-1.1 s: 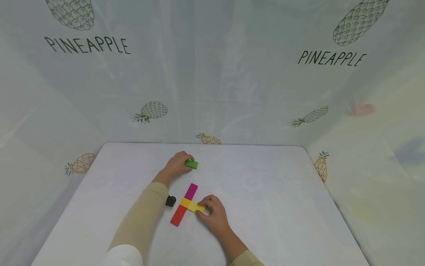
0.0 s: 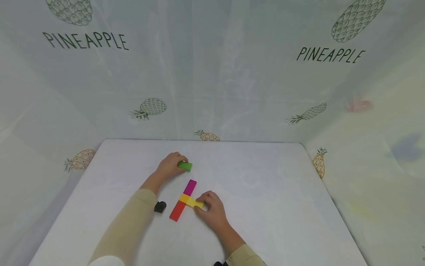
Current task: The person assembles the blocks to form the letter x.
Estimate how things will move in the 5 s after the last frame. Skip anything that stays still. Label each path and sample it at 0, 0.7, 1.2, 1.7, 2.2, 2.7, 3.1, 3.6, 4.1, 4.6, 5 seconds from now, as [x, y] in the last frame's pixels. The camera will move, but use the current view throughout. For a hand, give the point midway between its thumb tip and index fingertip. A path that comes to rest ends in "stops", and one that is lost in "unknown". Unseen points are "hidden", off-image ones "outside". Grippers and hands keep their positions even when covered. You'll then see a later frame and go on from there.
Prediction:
green rectangular block: [185, 166] [181, 177] [175, 183] [172, 187] [171, 190] stops
left hand: [185, 169] [181, 180] [176, 186] [174, 190] [172, 194] [172, 197] [173, 197] [173, 197] [169, 193] stops

